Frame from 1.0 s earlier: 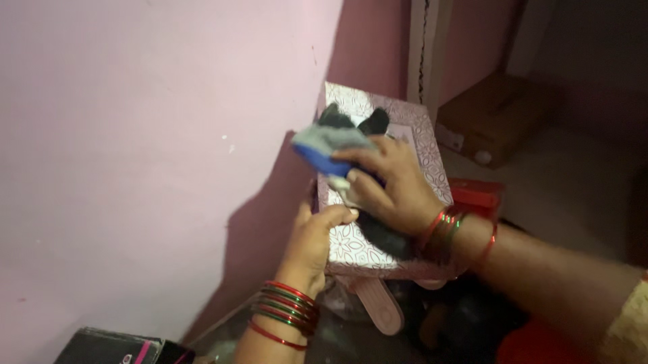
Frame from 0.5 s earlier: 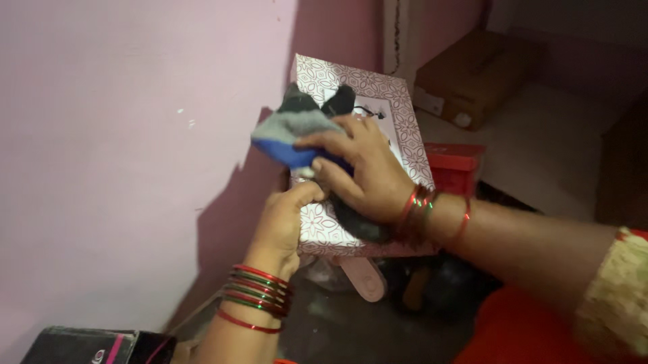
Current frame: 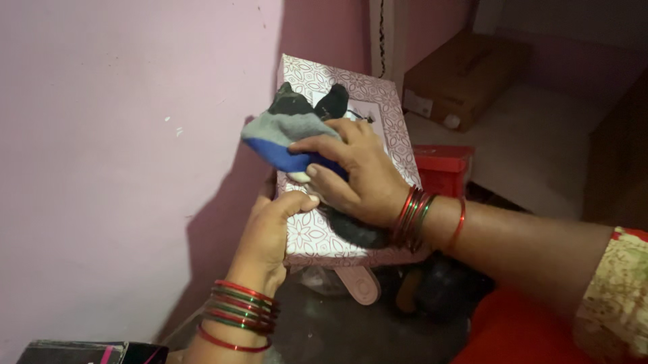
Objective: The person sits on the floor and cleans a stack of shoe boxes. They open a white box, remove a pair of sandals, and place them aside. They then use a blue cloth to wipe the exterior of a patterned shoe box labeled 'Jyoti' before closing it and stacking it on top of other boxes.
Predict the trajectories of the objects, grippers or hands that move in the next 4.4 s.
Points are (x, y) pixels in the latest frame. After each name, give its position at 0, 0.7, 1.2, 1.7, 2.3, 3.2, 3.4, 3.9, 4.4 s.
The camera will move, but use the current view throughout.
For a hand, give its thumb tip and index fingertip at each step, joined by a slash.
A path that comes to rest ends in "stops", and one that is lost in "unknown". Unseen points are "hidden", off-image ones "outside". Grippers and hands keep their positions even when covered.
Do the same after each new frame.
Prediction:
patterned Jyoti shoe box: (346, 164) (362, 173) (335, 146) (345, 154) (382, 184) (328, 115) (333, 121) (366, 143) (457, 122)
blue, grey and black cloth: (307, 147) (356, 111) (328, 157) (353, 171) (366, 101) (433, 201) (392, 286) stops
left hand: (311, 200)/(300, 161) (325, 205)/(301, 161) (307, 184)/(284, 150) (322, 182)/(324, 170) (337, 207)/(325, 169) (279, 171)/(294, 137) (280, 166)/(297, 135) (301, 166)/(326, 154) (388, 122)/(410, 130)
right hand: (321, 172)/(304, 148) (354, 134)/(345, 110) (346, 190)/(331, 160) (375, 203)/(359, 171) (367, 128)/(352, 97) (400, 153)/(385, 159) (409, 141)/(389, 146) (435, 123)/(399, 146) (532, 114)/(485, 123)

